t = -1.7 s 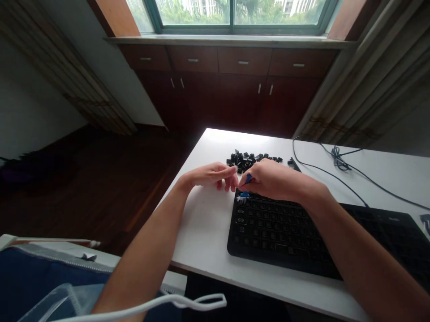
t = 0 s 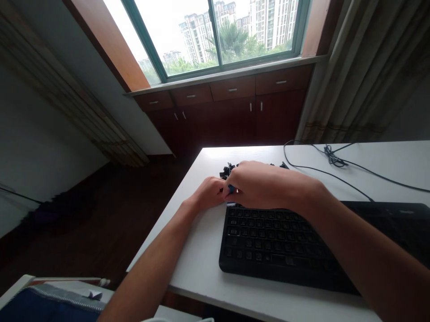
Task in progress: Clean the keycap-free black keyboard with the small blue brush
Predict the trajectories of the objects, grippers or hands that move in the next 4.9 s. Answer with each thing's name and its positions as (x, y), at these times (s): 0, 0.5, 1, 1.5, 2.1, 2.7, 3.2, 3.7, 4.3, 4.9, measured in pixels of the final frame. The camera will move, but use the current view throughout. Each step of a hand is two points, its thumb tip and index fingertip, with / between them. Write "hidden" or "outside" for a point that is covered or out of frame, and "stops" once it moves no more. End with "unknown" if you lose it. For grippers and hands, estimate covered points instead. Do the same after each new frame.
small blue brush: (232, 193) (234, 201) (236, 201) (233, 201) (236, 204) (236, 203) (237, 203) (238, 204) (235, 203) (233, 205)
right hand: (232, 199)/(237, 202) (231, 203)/(241, 201) (238, 205)/(234, 205) (233, 205)/(233, 204) (236, 207)/(243, 211) (238, 204)/(248, 209) (239, 205)/(249, 208) (240, 206)/(249, 208) (236, 207)/(244, 211) (235, 211)/(232, 217)

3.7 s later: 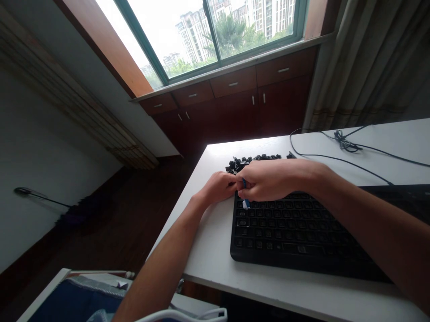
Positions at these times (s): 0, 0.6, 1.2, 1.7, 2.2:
right hand: (246, 195)/(257, 198) (243, 197)/(251, 200) (243, 201)/(240, 207) (234, 199)/(240, 198) (238, 200)/(246, 195)

